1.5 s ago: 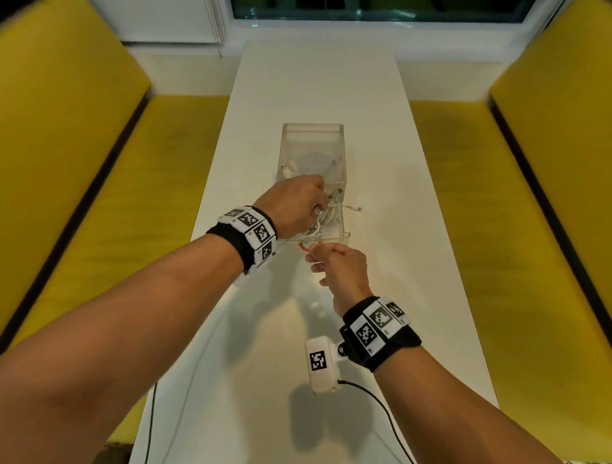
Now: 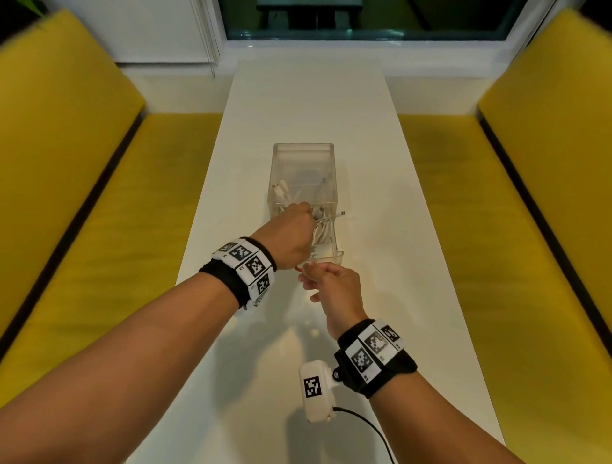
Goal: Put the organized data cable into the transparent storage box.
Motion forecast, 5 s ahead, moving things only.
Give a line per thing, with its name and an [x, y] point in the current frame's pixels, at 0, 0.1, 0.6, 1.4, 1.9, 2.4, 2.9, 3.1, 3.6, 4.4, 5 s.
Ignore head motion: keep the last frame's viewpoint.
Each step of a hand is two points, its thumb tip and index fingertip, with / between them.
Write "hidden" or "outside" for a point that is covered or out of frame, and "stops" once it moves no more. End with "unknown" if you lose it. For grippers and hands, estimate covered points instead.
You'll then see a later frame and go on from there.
transparent storage box drawer: [316, 243] [319, 244] [324, 244] [317, 241] [308, 238] [313, 239] [310, 237] [309, 237] [306, 236] [314, 238] [308, 229]
left hand: [304, 233]/[304, 241] [310, 231]/[299, 246] [325, 209]/[311, 222] [323, 213]/[314, 208] [302, 227]/[291, 212] [303, 223]/[293, 226] [308, 220]/[300, 223] [309, 229]/[302, 232] [276, 239]/[298, 230] [308, 236]/[307, 239] [289, 225]/[296, 231]
right hand: [308, 268]/[303, 272] [306, 268]/[301, 272] [309, 274]/[302, 277] [305, 264]/[302, 264] [303, 261]/[300, 266] [305, 266]/[304, 266] [310, 263]/[307, 263] [308, 263]/[304, 260] [308, 264]/[305, 261] [307, 261]/[306, 263] [308, 259]/[301, 254]

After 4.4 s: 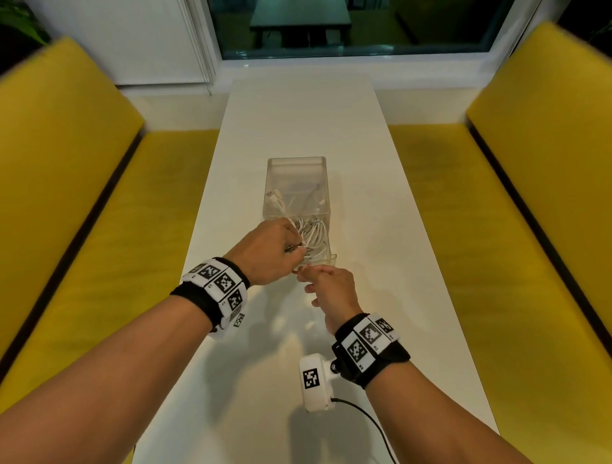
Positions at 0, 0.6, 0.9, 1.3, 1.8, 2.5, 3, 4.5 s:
coiled white data cable: [309, 235] [308, 230] [308, 229] [308, 227] [310, 226] [299, 223] stops
transparent storage box drawer: [308, 248] [303, 240] [305, 240] [306, 237] [308, 236] [304, 232] [310, 233] [302, 226]
left hand: [303, 247]/[302, 250] [284, 237]/[291, 242] [284, 245]/[292, 252] [298, 232]/[297, 236] [305, 227]/[298, 229] [294, 251]/[301, 226] [304, 249]/[302, 238] [289, 234]/[290, 233]
right hand: [302, 271]/[302, 272] [303, 268]/[297, 264] [300, 265]/[295, 263] [298, 261]/[295, 260] [298, 259]/[296, 258] [294, 249]/[290, 250] [309, 262]/[296, 256] [298, 239]/[296, 241]

